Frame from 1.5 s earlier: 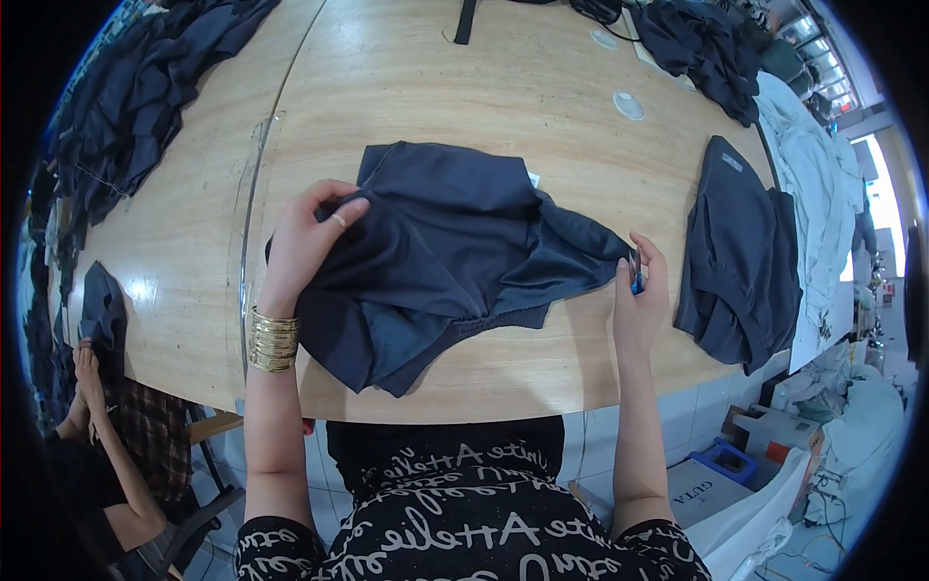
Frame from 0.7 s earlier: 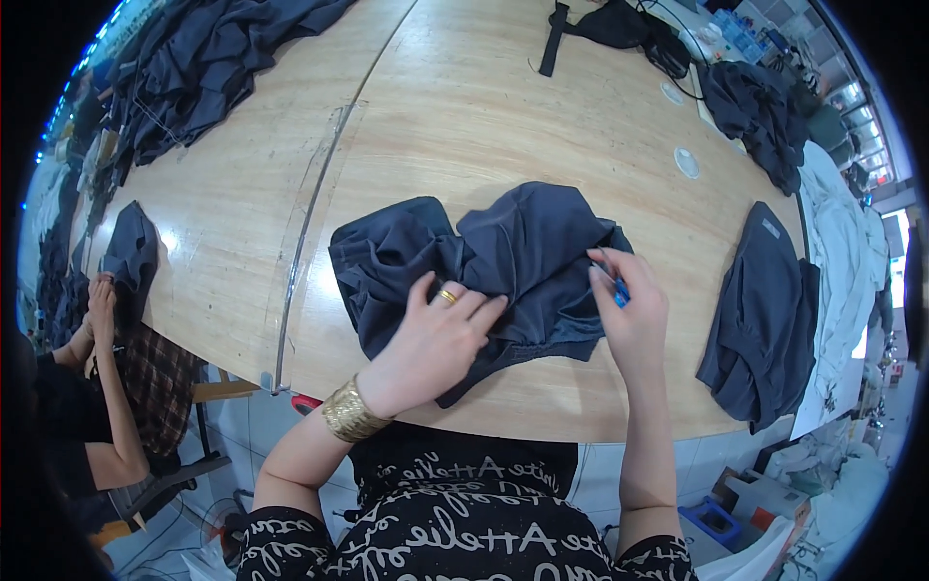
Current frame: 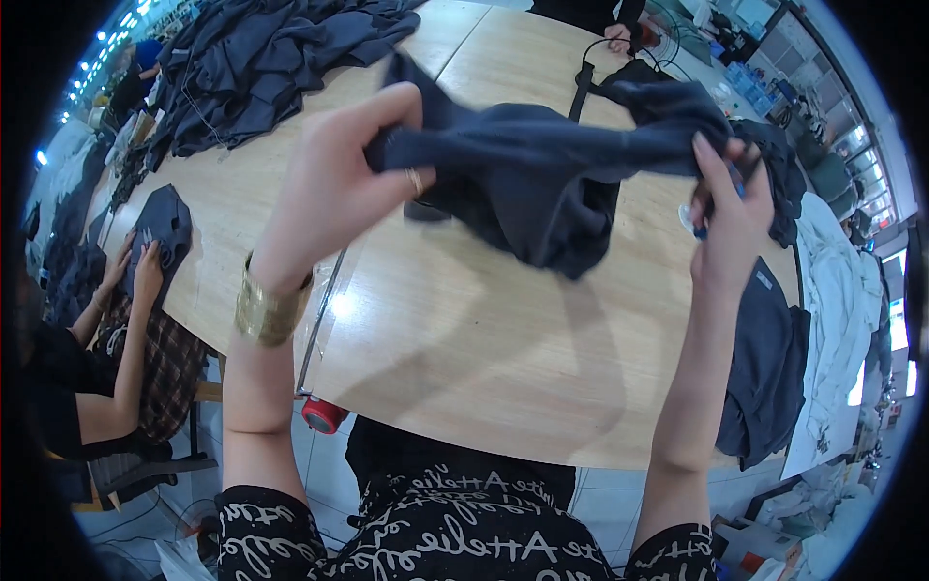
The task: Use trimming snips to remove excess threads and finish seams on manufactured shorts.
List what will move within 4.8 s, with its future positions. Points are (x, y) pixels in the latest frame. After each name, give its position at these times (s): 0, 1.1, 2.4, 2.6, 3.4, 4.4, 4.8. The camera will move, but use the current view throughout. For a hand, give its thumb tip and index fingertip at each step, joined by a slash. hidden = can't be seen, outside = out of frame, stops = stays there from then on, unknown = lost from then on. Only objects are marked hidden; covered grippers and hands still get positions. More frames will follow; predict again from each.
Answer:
dark gray shorts: (530, 167) (496, 312) (489, 320) (491, 314) (548, 357) (556, 320) (578, 318)
blue thread snips: (720, 203) (589, 341) (682, 327) (676, 314) (692, 328) stops
left hand: (419, 184)/(405, 159) (391, 283)/(404, 254) (386, 258)/(365, 224) (389, 246)/(372, 225) (483, 310)/(473, 257) (498, 283)/(510, 287) (623, 441)/(612, 422)
right hand: (690, 144)/(697, 155) (591, 342)/(593, 312) (672, 325)/(692, 309) (667, 324)/(690, 303) (559, 371)/(525, 324) (519, 365)/(517, 362) (536, 356)/(526, 346)

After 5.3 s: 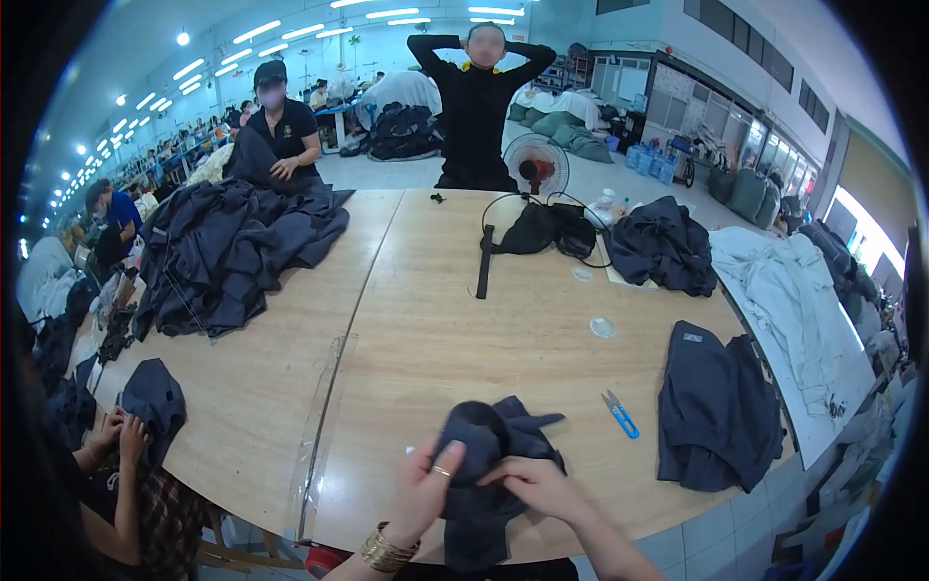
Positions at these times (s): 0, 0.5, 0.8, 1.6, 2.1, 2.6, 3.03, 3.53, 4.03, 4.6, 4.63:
dark gray shorts: (491, 462) (496, 482) (488, 481) (489, 445) (454, 474) (495, 451) (405, 437) (405, 450) (420, 441) (439, 445) (435, 454)
left hand: (476, 455)/(481, 447) (568, 548)/(570, 532) (422, 434)/(442, 431) (439, 465)/(451, 455) (434, 462)/(426, 431) (423, 482)/(393, 434) (299, 441)/(321, 420) (486, 503)/(470, 473) (347, 433)/(365, 418) (423, 417)/(413, 371) (424, 420)/(420, 373)
right hand: (491, 486)/(483, 471) (528, 544)/(519, 526) (502, 499)/(497, 479) (519, 409)/(497, 404) (486, 454)/(477, 439) (604, 404)/(559, 386) (580, 414)/(557, 403) (409, 493)/(403, 468) (490, 436)/(486, 415) (473, 421)/(457, 396) (473, 416)/(452, 392)

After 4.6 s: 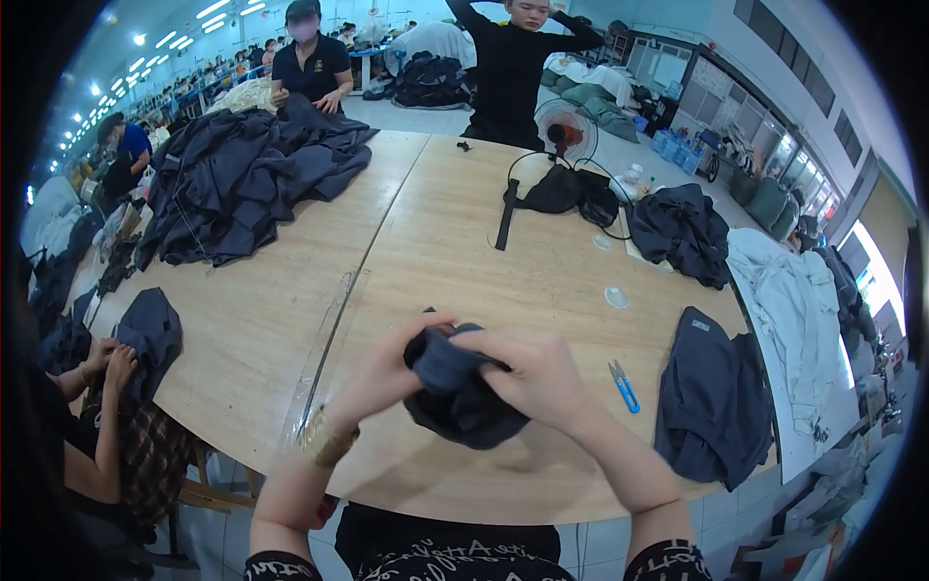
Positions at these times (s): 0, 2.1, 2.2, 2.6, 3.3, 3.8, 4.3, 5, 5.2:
dark gray shorts: (464, 389) (704, 324) (747, 306) (694, 374) (691, 382) stops
dark gray shorts: hidden hidden hidden hidden (258, 224) (289, 228) (461, 392) (469, 400) (469, 399)
left hand: (439, 361)/(441, 311) (397, 340)/(408, 344) (354, 351)/(363, 351) (316, 361)/(319, 356) (256, 243)/(247, 240) (357, 235)/(361, 242) (399, 388)/(397, 364) (435, 378)/(437, 366) (435, 383)/(435, 375)
right hand: (491, 361)/(473, 333) (822, 299)/(817, 269) (830, 344)/(829, 315) (692, 400)/(711, 385) (415, 334)/(412, 306) (429, 328)/(428, 307) (543, 376)/(549, 347) (617, 402)/(620, 394) (626, 402)/(622, 398)

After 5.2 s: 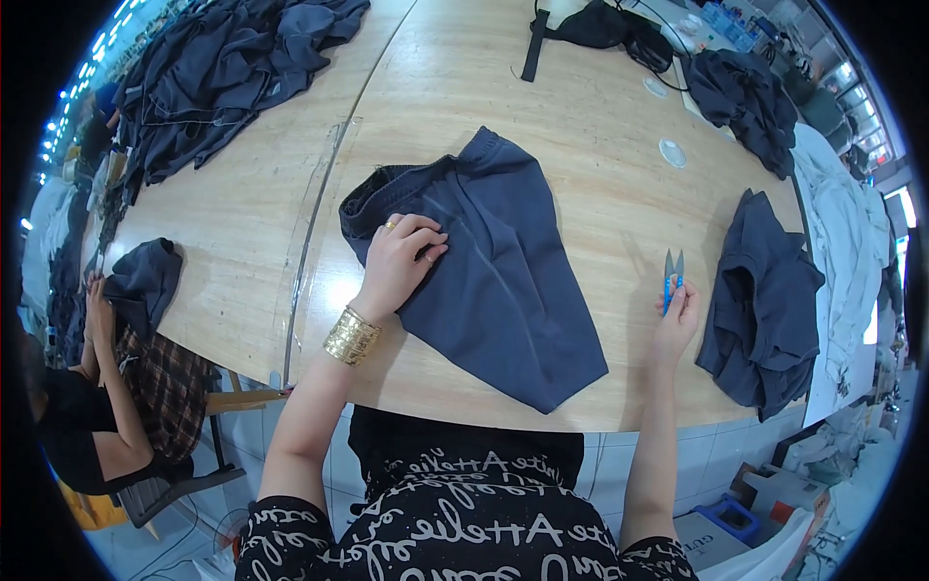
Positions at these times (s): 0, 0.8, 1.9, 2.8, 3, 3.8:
dark gray shorts: (483, 266) (465, 268) (464, 261) (477, 263) (478, 263) (457, 243)
blue thread snips: (674, 282) (468, 241) (464, 217) (621, 303) (577, 380) (559, 225)
left hand: (440, 247)/(439, 238) (433, 237)/(432, 235) (430, 224)/(426, 219) (536, 405)/(538, 380) (528, 403)/(529, 377) (429, 226)/(431, 225)
right hand: (674, 285)/(670, 278) (469, 255)/(484, 232) (467, 227)/(485, 212) (601, 325)/(618, 292) (575, 398)/(578, 367) (549, 228)/(562, 228)

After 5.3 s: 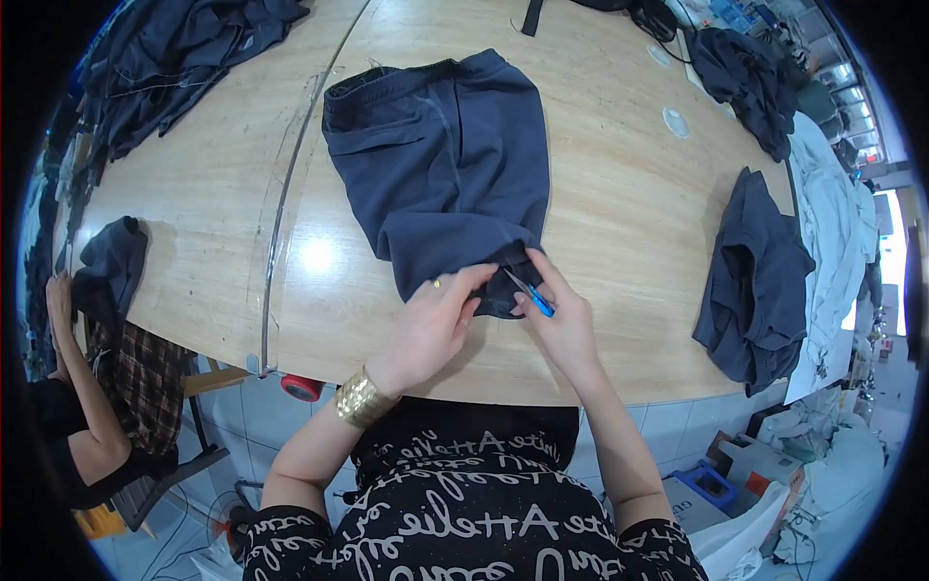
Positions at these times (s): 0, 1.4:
left hand: (471, 304)/(488, 279) (489, 282)/(486, 277)
right hand: (521, 302)/(530, 253) (530, 302)/(538, 271)

